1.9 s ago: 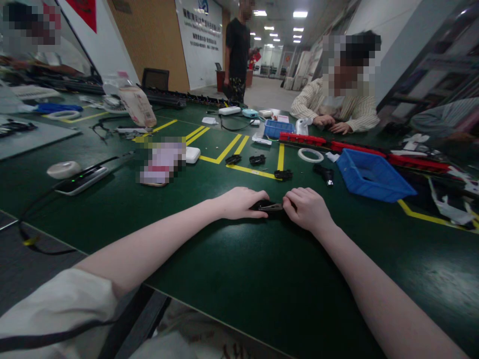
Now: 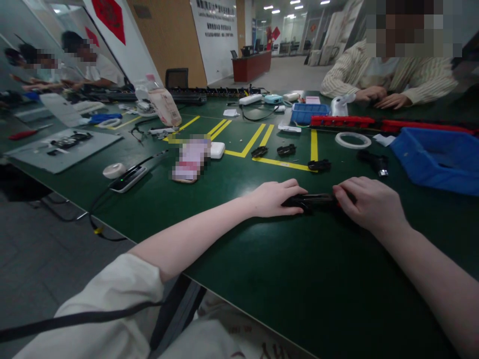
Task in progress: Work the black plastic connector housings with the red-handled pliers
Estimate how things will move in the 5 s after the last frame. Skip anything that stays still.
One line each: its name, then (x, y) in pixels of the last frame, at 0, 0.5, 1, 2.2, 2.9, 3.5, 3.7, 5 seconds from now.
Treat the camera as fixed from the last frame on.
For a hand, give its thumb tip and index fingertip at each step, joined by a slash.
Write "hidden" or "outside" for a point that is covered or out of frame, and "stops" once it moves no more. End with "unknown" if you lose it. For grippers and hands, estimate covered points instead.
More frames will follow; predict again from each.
red-handled needle-nose pliers: (329, 199) (338, 188) (352, 188) stops
black plastic connector housing: (303, 202) (302, 203) (306, 194) (294, 165) (304, 191) (299, 197) (299, 197) (295, 201)
left hand: (302, 213)/(307, 195) (307, 209)/(306, 202) (305, 188)/(301, 200) (292, 168)/(291, 172) (305, 203)/(310, 184) (310, 212)/(312, 195) (309, 212)/(312, 195) (309, 215)/(306, 201)
right hand: (334, 189)/(341, 197) (337, 189)/(340, 181) (322, 203)/(319, 194) (295, 208)/(293, 208) (323, 196)/(320, 200) (315, 199)/(313, 201) (316, 201)/(314, 203) (306, 206)/(307, 207)

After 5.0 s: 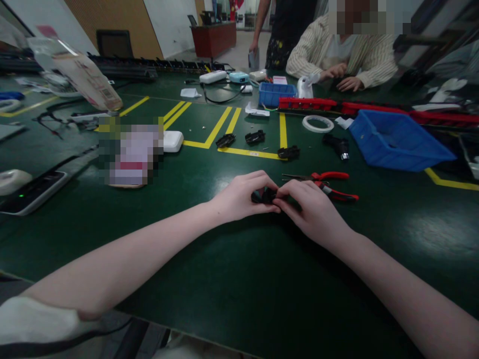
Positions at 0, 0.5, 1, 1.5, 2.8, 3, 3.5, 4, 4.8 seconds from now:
red-handled needle-nose pliers: (322, 182) (322, 182) (322, 183) (327, 187) (319, 198) (313, 201) stops
left hand: (280, 211)/(277, 196) (275, 210)/(273, 197) (271, 200)/(276, 195) (272, 198)/(277, 195) (270, 198)/(271, 198) (270, 197)/(272, 198) (270, 201)/(272, 197) (269, 204)/(279, 186) (268, 204)/(280, 190)
right hand: (276, 201)/(278, 202) (272, 204)/(272, 204) (318, 195)/(323, 171) (326, 197)/(337, 182) (319, 211)/(324, 186) (317, 214)/(318, 191) (317, 215)/(318, 195) stops

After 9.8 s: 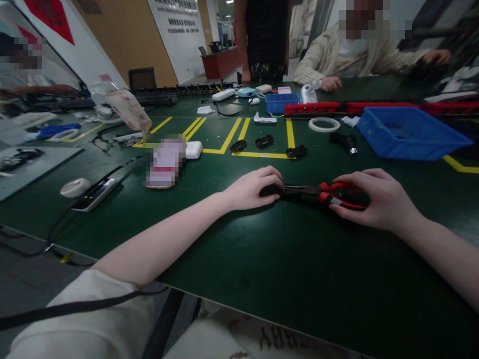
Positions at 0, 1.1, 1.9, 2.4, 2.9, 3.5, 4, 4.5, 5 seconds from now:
red-handled needle-nose pliers: (326, 193) (326, 195) (328, 184) (331, 185) (326, 184) (332, 184) (329, 197) (325, 200) (324, 202)
left hand: (277, 198)/(281, 191) (283, 209)/(278, 199) unknown
right hand: (331, 205)/(334, 184) (334, 207)/(334, 185) (332, 197)/(338, 176) (339, 190)/(343, 182) (329, 197)/(328, 172) (337, 199)/(346, 178) (338, 211)/(339, 183) (334, 214)/(335, 192) (331, 215)/(331, 192)

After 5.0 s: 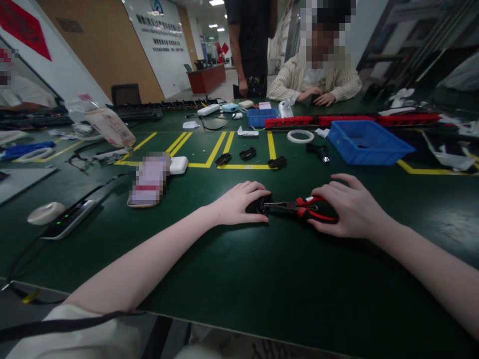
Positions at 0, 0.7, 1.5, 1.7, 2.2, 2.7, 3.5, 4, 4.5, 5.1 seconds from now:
red-handled needle-nose pliers: (304, 208) (301, 207) (300, 207) (300, 205) (298, 204) (309, 189) (315, 206) (315, 199) (315, 196) (310, 199)
black plastic connector housing: (259, 205) (259, 204) (258, 203) (258, 202) (259, 204) (259, 200) (262, 203) (277, 204) (282, 204) (282, 208)
left hand: (269, 222)/(273, 195) (269, 223)/(272, 193) (268, 221)/(272, 192) (267, 222)/(273, 190) (269, 221)/(272, 194) (267, 215)/(271, 194) (270, 216)/(273, 201) (287, 220)/(285, 192) (296, 221)/(289, 192) (299, 222)/(294, 190)
right hand: (310, 220)/(309, 198) (308, 218)/(307, 202) (308, 217)/(306, 198) (308, 215)/(305, 198) (307, 215)/(297, 190) (315, 201)/(314, 179) (317, 203)/(312, 199) (318, 199)/(318, 199) (314, 198)/(315, 195) (312, 200)/(312, 198)

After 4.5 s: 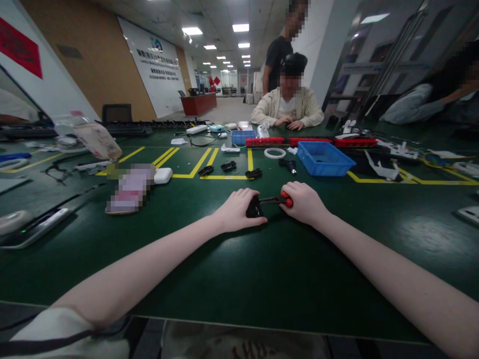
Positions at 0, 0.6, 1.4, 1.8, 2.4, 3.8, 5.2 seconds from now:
left hand: (266, 222)/(261, 197) (267, 221)/(264, 195) (265, 221)/(264, 189) (267, 218)/(264, 191) (266, 217)/(264, 188) (267, 217)/(265, 194) (265, 221)/(267, 193)

